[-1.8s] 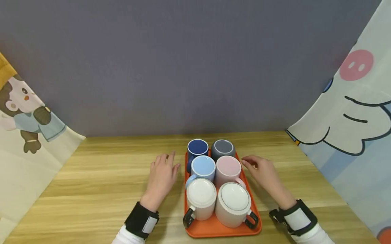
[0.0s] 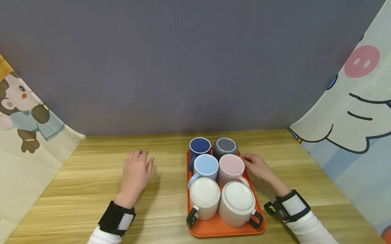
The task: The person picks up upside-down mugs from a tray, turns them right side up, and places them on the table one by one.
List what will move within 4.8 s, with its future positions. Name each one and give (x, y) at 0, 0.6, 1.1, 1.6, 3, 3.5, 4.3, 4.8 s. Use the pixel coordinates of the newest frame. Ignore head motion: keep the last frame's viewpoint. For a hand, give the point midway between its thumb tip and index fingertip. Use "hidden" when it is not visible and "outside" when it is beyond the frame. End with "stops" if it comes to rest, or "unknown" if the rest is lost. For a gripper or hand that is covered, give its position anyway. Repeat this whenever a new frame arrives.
gray mug with white interior: (225, 148) (225, 148) (226, 146) (233, 136) (233, 118) (229, 114) (223, 108) (220, 106)
left hand: (151, 157) (139, 160) (144, 157) (155, 149) (187, 130) (198, 125) (214, 127) (221, 134)
right hand: (240, 160) (241, 160) (241, 157) (247, 146) (254, 131) (250, 126) (245, 121) (242, 120)

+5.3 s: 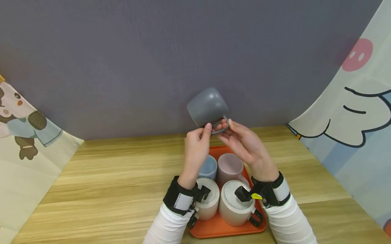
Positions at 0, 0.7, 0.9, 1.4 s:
left hand: (214, 131) (208, 124) (205, 123) (202, 123)
right hand: (228, 122) (222, 125) (220, 125) (217, 125)

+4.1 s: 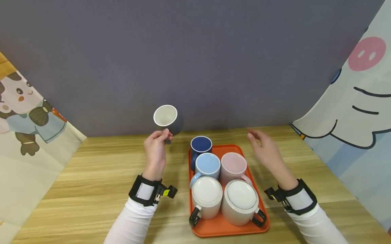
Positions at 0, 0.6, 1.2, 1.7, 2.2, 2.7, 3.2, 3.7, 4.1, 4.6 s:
gray mug with white interior: (167, 120) (161, 127) (154, 132) (151, 135) (150, 137) stops
left hand: (168, 131) (161, 136) (153, 140) (150, 142) (150, 143) (148, 144) (148, 143) (149, 144) (143, 140) (158, 138)
right hand: (252, 133) (252, 141) (258, 146) (263, 149) (269, 150) (274, 151) (276, 152) (276, 152) (274, 151) (270, 148)

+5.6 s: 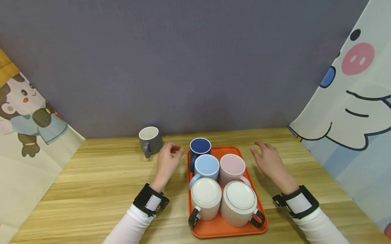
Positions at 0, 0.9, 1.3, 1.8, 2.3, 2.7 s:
left hand: (182, 150) (195, 159) stops
right hand: (257, 146) (247, 145) (244, 144) stops

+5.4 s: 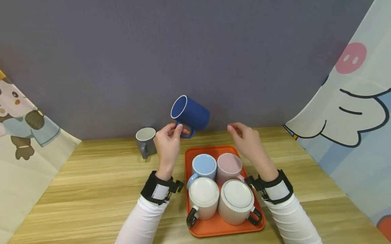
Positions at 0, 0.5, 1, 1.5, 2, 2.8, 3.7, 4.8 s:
dark blue mug: (191, 114) (194, 109) (193, 104) (201, 103) (206, 106) (210, 107) (210, 106) (206, 104)
left hand: (184, 126) (188, 121) (187, 118) (194, 118) (200, 120) (204, 121) (206, 123) (200, 126)
right hand: (231, 127) (230, 123) (225, 121) (214, 125) (212, 127) (214, 126) (217, 124) (218, 116)

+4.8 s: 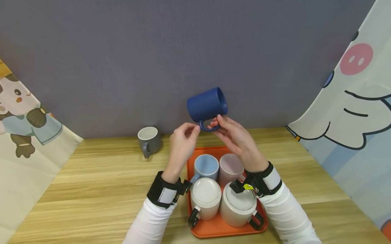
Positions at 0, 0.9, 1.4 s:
dark blue mug: (207, 105) (197, 105) (190, 107)
left hand: (200, 127) (180, 136) (175, 142)
right hand: (219, 117) (202, 114) (193, 114)

